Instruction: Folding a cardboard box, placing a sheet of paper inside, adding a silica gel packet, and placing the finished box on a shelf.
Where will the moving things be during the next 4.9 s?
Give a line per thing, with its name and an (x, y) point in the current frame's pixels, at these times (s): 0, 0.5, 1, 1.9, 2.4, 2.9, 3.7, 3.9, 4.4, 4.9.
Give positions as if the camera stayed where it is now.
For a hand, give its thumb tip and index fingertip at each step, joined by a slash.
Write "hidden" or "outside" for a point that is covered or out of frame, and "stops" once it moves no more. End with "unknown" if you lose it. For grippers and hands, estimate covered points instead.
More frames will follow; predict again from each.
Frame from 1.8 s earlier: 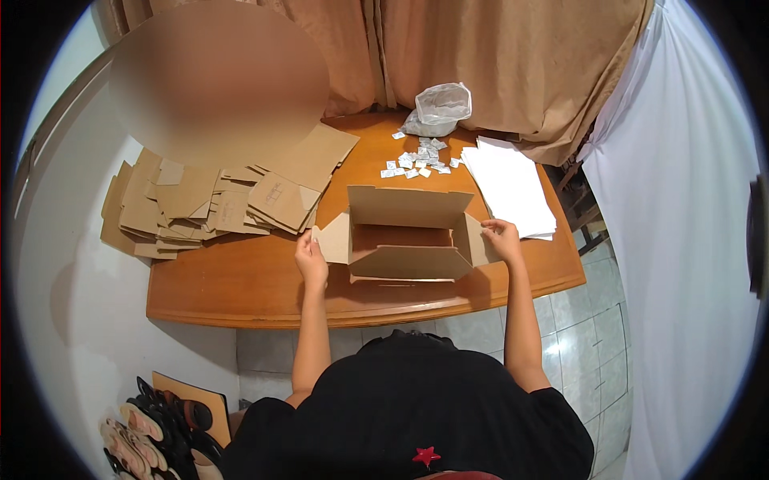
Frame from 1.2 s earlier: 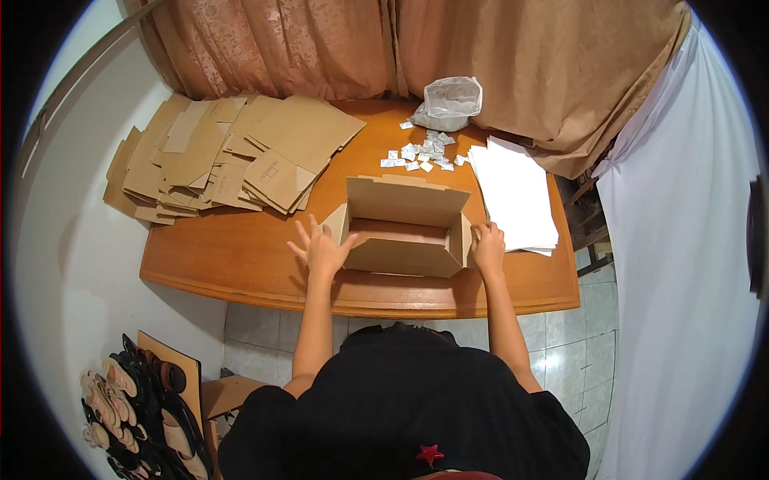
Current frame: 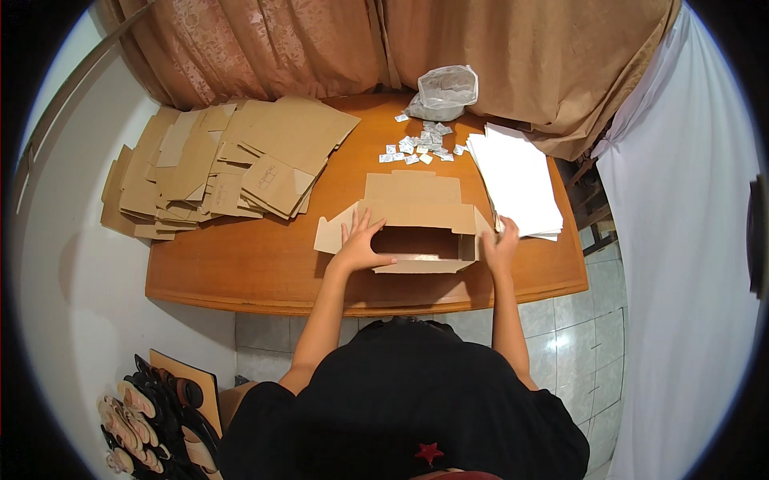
brown cardboard box: (415, 233) (415, 233) (410, 230) (412, 231) (416, 231) (412, 230) (398, 206) (375, 183) (387, 204) (407, 219)
left hand: (395, 264)/(384, 221) (401, 265)/(386, 223) (356, 241)/(327, 212) (392, 243)/(390, 239) (395, 242)/(391, 234) (385, 234)/(365, 210) (361, 215)/(336, 204) (376, 202)/(328, 174) (432, 252)/(451, 235) (359, 214)/(347, 195)
right hand: (487, 231)/(500, 217) (471, 229)/(474, 221) (444, 238)/(472, 201) (435, 232)/(455, 202) (454, 209)/(460, 194) (439, 234)/(452, 201) (439, 216)/(449, 191) (439, 211)/(445, 189) (444, 206)/(453, 206) (463, 219)/(461, 211)

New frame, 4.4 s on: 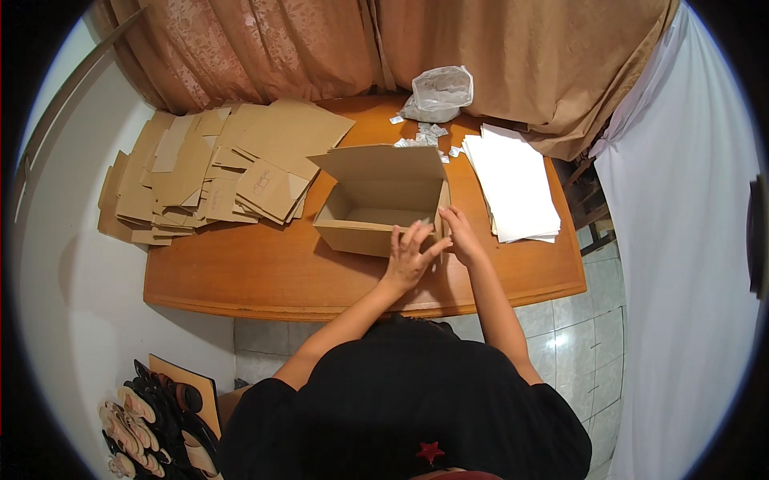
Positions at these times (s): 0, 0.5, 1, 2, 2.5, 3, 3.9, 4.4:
brown cardboard box: (382, 209) (403, 223) (402, 223) (402, 211) stops
white paper sheet: (515, 182) (515, 182) (515, 182) (515, 182) (515, 182) (519, 178) (466, 183) (406, 208)
left hand: (427, 257)/(447, 240) (354, 218)/(342, 200) (349, 197)/(335, 176) (374, 172)/(358, 159) (458, 205)/(451, 181) (486, 221)/(486, 209) (442, 175)/(442, 176) (368, 198)/(353, 183)
right hand: (439, 210)/(449, 209) (459, 222)/(457, 214) (470, 198)/(479, 181) (452, 230)/(457, 211) (460, 232)/(463, 215) (491, 225)/(499, 217) (451, 228)/(449, 221) (415, 198)/(416, 183)

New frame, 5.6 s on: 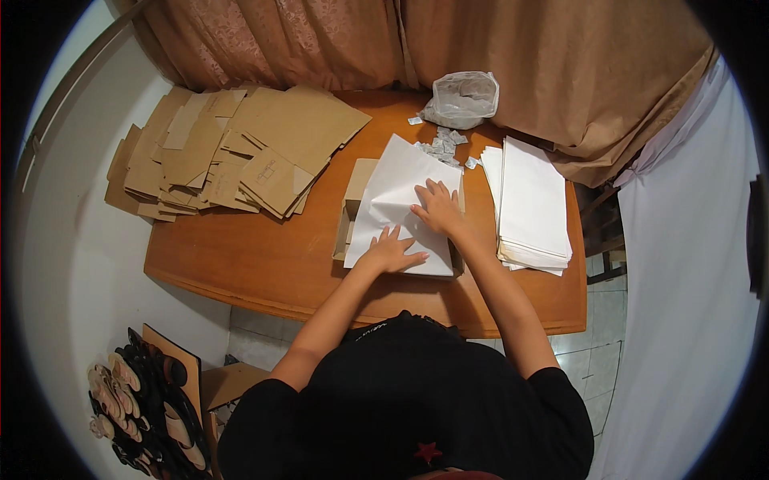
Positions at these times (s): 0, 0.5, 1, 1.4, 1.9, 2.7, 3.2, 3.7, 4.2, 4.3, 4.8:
small silica gel packet: hidden hidden hidden hidden hidden hidden hidden (449, 161) (460, 156) (447, 167) (408, 247)
left hand: (427, 259)/(412, 240) (412, 234)/(406, 233) (367, 196)/(358, 194) (366, 195)/(358, 203) (366, 183)/(363, 191) (396, 224)/(394, 188) (408, 237)/(418, 190) (409, 239)/(419, 204) (396, 209)/(383, 184) (376, 207)/(359, 187) (361, 195)/(350, 182)
right hand: (413, 209)/(419, 188) (418, 211)/(423, 187) (450, 204)/(463, 201) (455, 196)/(462, 207) (455, 198)/(460, 209) (442, 202)/(461, 186) (444, 174)/(462, 159) (446, 169)/(448, 164) (458, 161)/(459, 162) (451, 175)/(451, 176) (439, 189)/(448, 181)

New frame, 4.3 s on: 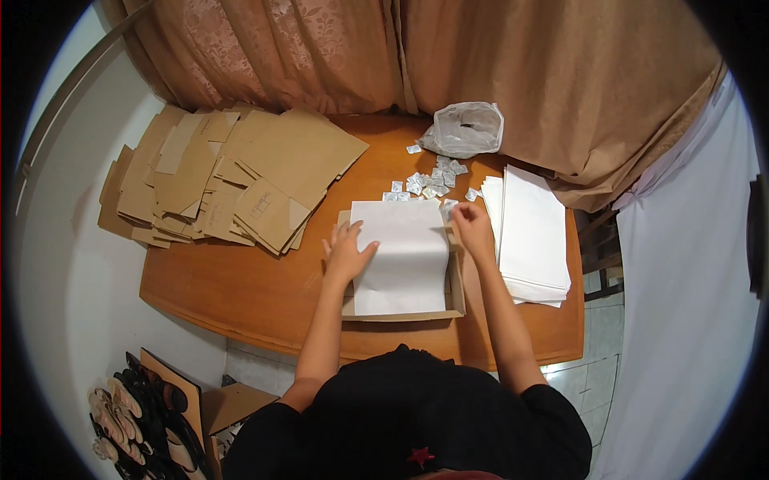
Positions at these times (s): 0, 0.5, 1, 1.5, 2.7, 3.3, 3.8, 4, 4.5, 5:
white paper sheet: (400, 254) (400, 254) (406, 250) (405, 243) (403, 285) (404, 277) (407, 270) (406, 272) (408, 273) (400, 273)
small silica gel packet: (451, 208) (409, 291) (409, 291) (409, 291) (409, 291) (409, 291) (409, 291) (409, 291) hidden hidden
left hand: (377, 245)/(359, 223) (360, 230)/(349, 215) (378, 227)/(360, 207) (368, 232)/(361, 211) (357, 284)/(340, 270) (364, 272)/(358, 272) (372, 278)/(352, 266) (371, 280)/(350, 257) (352, 255)/(346, 252) (356, 262)/(338, 234)
right hand: (454, 212)/(454, 212) (441, 226)/(450, 217) (438, 232)/(458, 224) (446, 235)/(453, 219) (455, 264)/(465, 248) (457, 252)/(466, 238) (466, 249)/(466, 239) (464, 250)/(467, 239) (463, 267)/(476, 252) (453, 270)/(471, 249)

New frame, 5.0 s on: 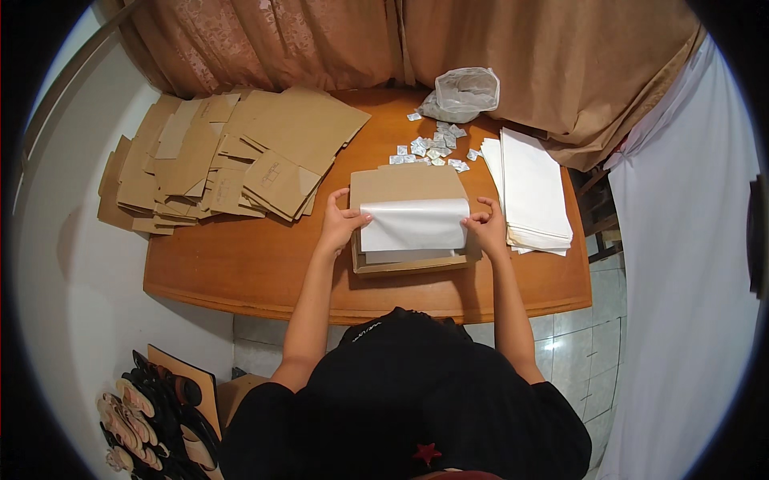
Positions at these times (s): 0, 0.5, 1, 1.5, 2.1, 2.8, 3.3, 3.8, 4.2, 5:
brown cardboard box: (413, 223) (413, 223) (413, 223) (414, 225) (410, 225) (409, 226) (409, 224) (408, 234) (392, 238) (184, 275)
left hand: (371, 218)/(350, 195) (371, 251)/(363, 223) (378, 254)/(354, 225) (380, 243)/(356, 219) (386, 270)/(377, 250) (384, 268)/(374, 242) (386, 251)/(390, 232) (391, 252)/(372, 233) (373, 264)/(342, 261) (231, 339)/(198, 322)
right hand: (463, 221)/(477, 201) (467, 238)/(474, 223) (469, 202)/(469, 189) (467, 204)/(474, 184) (439, 261)/(453, 236) (441, 255)/(445, 238) (441, 257)/(442, 245) (433, 291)/(432, 272) (445, 265)/(446, 234) (260, 306)/(248, 258)

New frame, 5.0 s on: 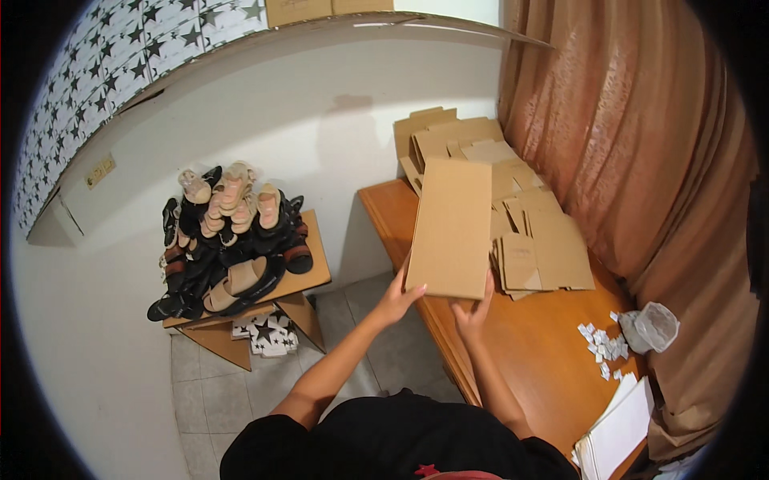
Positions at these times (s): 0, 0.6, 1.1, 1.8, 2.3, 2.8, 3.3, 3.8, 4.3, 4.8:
brown cardboard box: (452, 228) (450, 28) outside outside outside hidden hidden hidden hidden hidden
brown cardboard box: (547, 252) (547, 252) (547, 252) (547, 252) (547, 252) (547, 252) (547, 252) (546, 254) (563, 242) (550, 302)
left hand: (426, 286)/(414, 253) (424, 78)/(414, 41) (434, 28)/outside (425, 45)/(407, 14) (422, 61)/(414, 32) (467, 175)/(475, 163) (517, 297)/(515, 284) (508, 286)/(512, 272) (539, 221)/(537, 223) (543, 246)/(538, 258)
right hand: (452, 298)/(489, 271) (473, 67)/(507, 42) (457, 2)/outside (439, 2)/outside (453, 12)/outside (494, 192)/(503, 183) (515, 306)/(520, 305) (529, 335)/(530, 334) (551, 331)/(553, 331) (504, 368)/(517, 369)

